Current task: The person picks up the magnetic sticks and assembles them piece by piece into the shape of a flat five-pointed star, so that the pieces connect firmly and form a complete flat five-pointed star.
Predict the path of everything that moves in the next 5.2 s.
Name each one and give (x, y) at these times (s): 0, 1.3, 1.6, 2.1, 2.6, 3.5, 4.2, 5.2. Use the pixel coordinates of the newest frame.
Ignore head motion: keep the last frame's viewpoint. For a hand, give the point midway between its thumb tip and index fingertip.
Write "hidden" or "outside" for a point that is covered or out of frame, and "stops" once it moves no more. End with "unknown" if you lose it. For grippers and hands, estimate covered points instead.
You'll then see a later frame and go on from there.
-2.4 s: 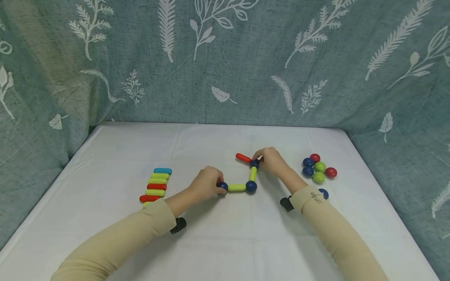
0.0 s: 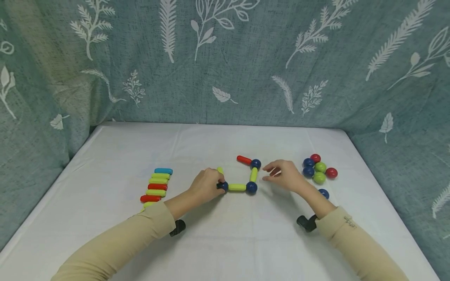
dark blue magnetic ball: (309, 172) (295, 166) (266, 159) (233, 155) (222, 159) (222, 160) (219, 163) (219, 163)
left hand: (216, 186) (210, 183) (210, 184) (210, 184) (210, 184) (210, 183) (214, 187) (202, 177)
right hand: (254, 174) (282, 165) (255, 159) (223, 154) (213, 157) (226, 160) (239, 185) (241, 188)

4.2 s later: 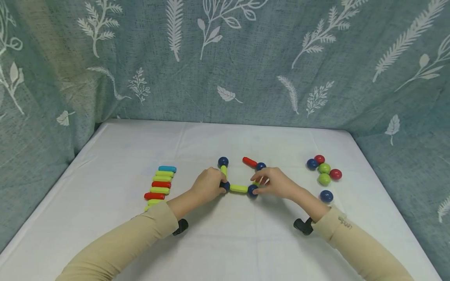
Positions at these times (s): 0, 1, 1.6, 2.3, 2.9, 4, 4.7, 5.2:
light blue magnetic stick: (167, 169) (167, 169) (167, 169) (169, 166) (212, 151) (233, 158) stops
left hand: (217, 186) (205, 176) (162, 164) (159, 164) (200, 150) (222, 157) (217, 161) (217, 161)
right hand: (242, 185) (244, 187) (244, 187) (244, 187) (244, 187) (244, 187) (267, 169) (296, 158)

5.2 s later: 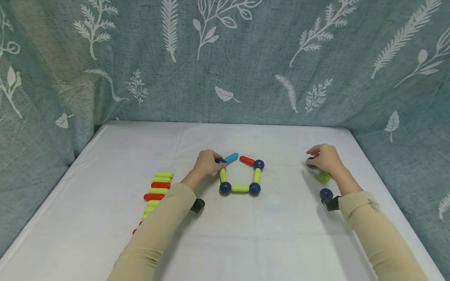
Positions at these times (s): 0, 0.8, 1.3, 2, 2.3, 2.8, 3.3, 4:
dark blue magnetic ball: (311, 163) (307, 162) (266, 148) (241, 151) (241, 151) (240, 151) (240, 152) (234, 154)
left hand: (216, 161) (215, 161) (215, 161) (216, 160) (215, 161) (215, 161) (215, 161) (212, 169)
right hand: (296, 157) (295, 159) (256, 148) (232, 148) (235, 150) (247, 163) stops

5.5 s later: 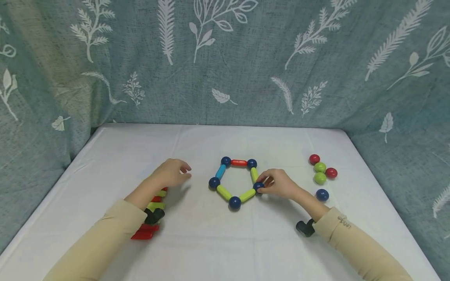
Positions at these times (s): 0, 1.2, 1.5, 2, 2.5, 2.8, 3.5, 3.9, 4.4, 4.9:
dark blue magnetic ball: (214, 183) (213, 183) (213, 183) (214, 183) (216, 182) (214, 182) (225, 202) (242, 202) stops
light blue magnetic stick: (221, 172) (220, 171) (220, 172) (220, 172) (221, 172) (220, 172) (219, 189) (229, 194) stops
dark blue magnetic ball: (226, 162) (225, 162) (225, 162) (226, 161) (223, 166) (221, 168) (216, 175) (219, 185) stops
lime green magnetic stick: hidden (166, 171) (183, 159) (227, 148) (234, 152) (234, 152) hidden hidden hidden hidden
left hand: (183, 172) (158, 170) (174, 159) (216, 149) (223, 153) (221, 154) (210, 174) (211, 184) stops
right hand: (248, 185) (247, 187) (247, 187) (247, 186) (247, 187) (248, 187) (248, 174) (244, 164) (246, 164) (253, 184)

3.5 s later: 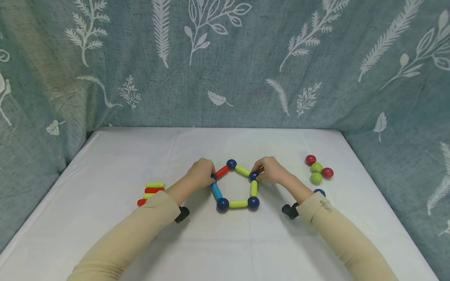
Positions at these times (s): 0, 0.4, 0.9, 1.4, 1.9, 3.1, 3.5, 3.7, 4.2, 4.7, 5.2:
dark blue magnetic ball: (223, 205) (239, 204) stops
light blue magnetic stick: (217, 191) (227, 196) stops
dark blue magnetic ball: (213, 177) (217, 187) (217, 187) (216, 187) stops
lime green magnetic stick: (155, 185) (155, 185) (155, 185) (155, 185) (155, 185) (160, 181) (186, 165) (202, 164) (211, 166) stops
left hand: (207, 177) (209, 187) (209, 188) (209, 187) (203, 183) (153, 178) (178, 164) (192, 162) (202, 165) stops
right hand: (245, 175) (241, 165) (243, 165) (251, 185) stops

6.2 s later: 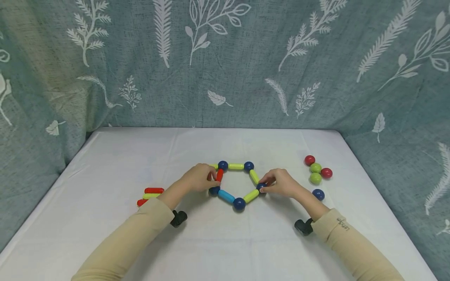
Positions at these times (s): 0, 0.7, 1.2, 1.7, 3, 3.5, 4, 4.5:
magnetic stick and ball assembly: (236, 183) (235, 184) (233, 186) (232, 186) (233, 188) (233, 187) (233, 188) (239, 193)
dark blue magnetic ball: (239, 205) (228, 205) (211, 199) (209, 196) (210, 197) (209, 196) (209, 197) (213, 202)
light blue magnetic stick: (226, 197) (219, 194) (215, 185) (215, 184) (215, 185) (215, 184) (215, 185) (220, 190)
dark blue magnetic ball: (214, 190) (213, 182) (217, 172) (220, 171) (220, 172) (220, 172) (220, 172) (226, 177)
lime green magnetic stick: (210, 179) (218, 170) (223, 164) (227, 163) (227, 163) (227, 162) (227, 162) (233, 167)
lime green magnetic stick: (214, 167) (218, 162) (234, 160) (239, 161) (239, 161) (239, 161) (239, 161) (247, 168)
red magnetic ball: (309, 160) (309, 160) (309, 160) (309, 160) (309, 160) (301, 159) (261, 153) (241, 156)
left hand: (209, 181) (207, 180) (211, 170) (214, 169) (215, 170) (214, 170) (215, 170) (220, 176)
right hand: (251, 185) (247, 197) (233, 211) (229, 213) (296, 154) (287, 158) (250, 152) (230, 155)

